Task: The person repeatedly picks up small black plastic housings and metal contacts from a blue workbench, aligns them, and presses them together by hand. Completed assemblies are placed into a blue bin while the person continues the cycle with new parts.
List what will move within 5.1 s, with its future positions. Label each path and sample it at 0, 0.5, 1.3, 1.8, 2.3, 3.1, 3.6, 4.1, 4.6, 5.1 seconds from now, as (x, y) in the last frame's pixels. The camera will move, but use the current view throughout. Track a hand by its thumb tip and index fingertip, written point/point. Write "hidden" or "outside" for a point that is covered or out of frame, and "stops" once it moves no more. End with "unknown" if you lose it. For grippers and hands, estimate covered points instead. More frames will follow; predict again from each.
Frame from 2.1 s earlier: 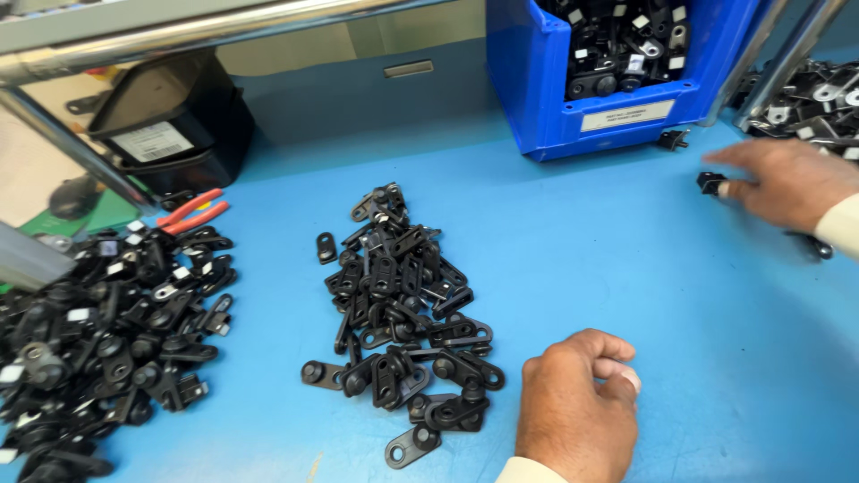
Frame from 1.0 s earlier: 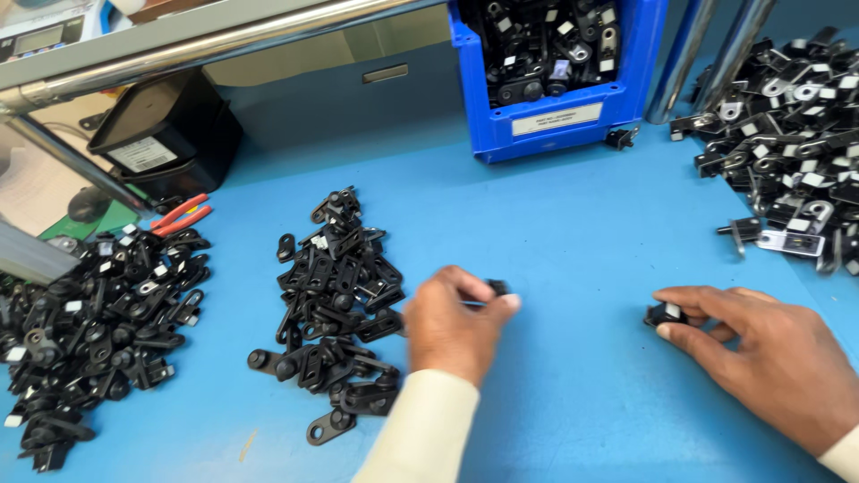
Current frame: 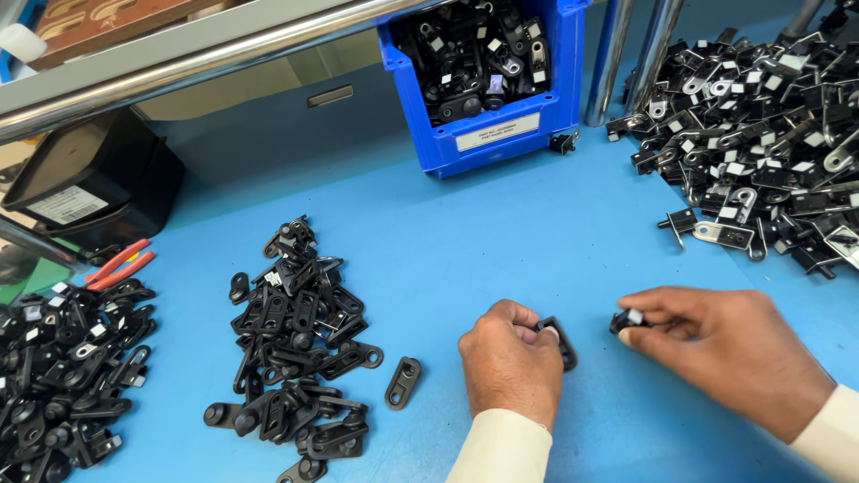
black oval plastic housing: (558, 343) (625, 346) (619, 332) (606, 328) (602, 330) (620, 335) (619, 330) (604, 327) (606, 319) (639, 327)
metal contact bracket with white pad: (628, 321) (637, 326) (631, 331) (623, 330) (617, 327) (624, 331) (620, 326) (604, 325) (604, 321) (643, 327)
left hand: (549, 334)/(538, 326) (599, 329)/(596, 342) (612, 344)/(605, 337) (619, 351)/(588, 314) (617, 352)/(592, 324) (629, 351)/(610, 315) (625, 346)/(609, 307) (617, 330)/(591, 309) (623, 319)/(587, 304) (638, 324)/(611, 316)
right hand: (630, 339)/(631, 309) (644, 347)/(644, 317) (634, 348)/(633, 321) (643, 324)/(635, 328) (630, 320)/(626, 320) (648, 325)/(647, 341) (645, 349)/(637, 354) (645, 354)/(635, 332) (648, 341)/(634, 327) (676, 316)/(665, 324)

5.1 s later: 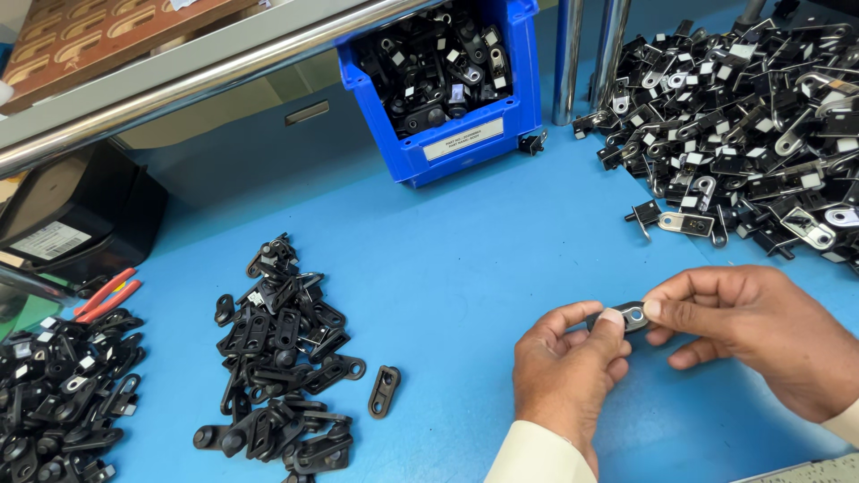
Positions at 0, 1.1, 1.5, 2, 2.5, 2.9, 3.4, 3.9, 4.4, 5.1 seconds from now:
black oval plastic housing: (621, 318) (619, 311) (613, 312) (596, 307) (588, 303) (578, 308) (588, 302) (589, 303) (577, 300) hidden
metal contact bracket with white pad: (625, 318) (622, 311) (616, 310) (598, 304) (589, 298) (582, 303) (589, 300) (588, 303) (577, 294) hidden
black oval plastic housing: (384, 390) (384, 390) (384, 390) (384, 390) (384, 390) (384, 390) (384, 390) (384, 390) (384, 390) (393, 375)
left hand: (616, 316)/(593, 309) (618, 311)/(601, 314) (607, 310)/(595, 316) (588, 307)/(578, 312) (597, 321)/(560, 296) (575, 327)/(564, 314) (576, 307)/(564, 308) (583, 315)/(560, 307) (566, 334)/(545, 310) (406, 377)/(384, 344)
right hand: (658, 305)/(649, 313) (649, 325)/(639, 332) (635, 314)/(630, 310) (621, 308)/(614, 306) (615, 286)/(607, 297) (610, 294)/(599, 305) (612, 311)/(608, 300) (612, 300)/(604, 296) (594, 277)/(584, 274) (488, 101)/(487, 67)

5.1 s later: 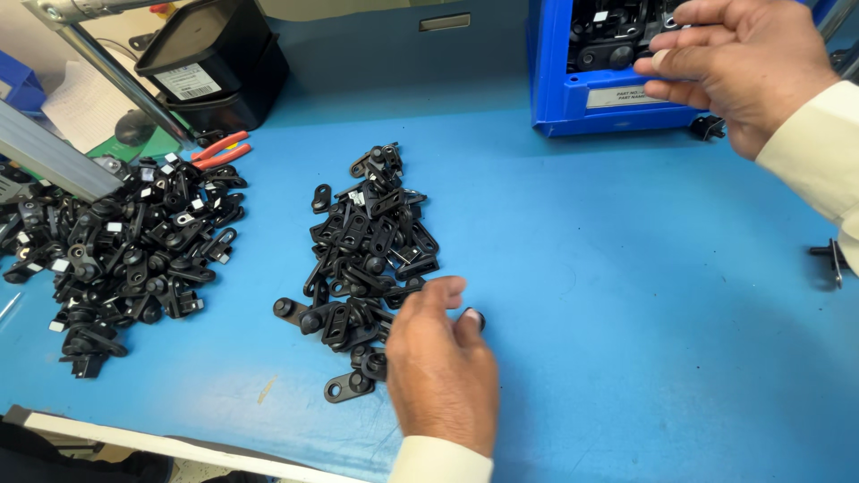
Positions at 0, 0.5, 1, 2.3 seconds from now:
black oval plastic housing: (474, 321) (494, 318) (654, 354) (734, 380)
metal contact bracket with white pad: (831, 255) (831, 255) (816, 256) (766, 356)
left hand: (470, 325)/(457, 287) (509, 334)/(483, 300) (638, 340)/(627, 326) (685, 347)/(680, 366)
right hand: (668, 60)/(683, 18) (836, 228)/(841, 220) (783, 264)/(808, 231) (729, 382)/(737, 352)

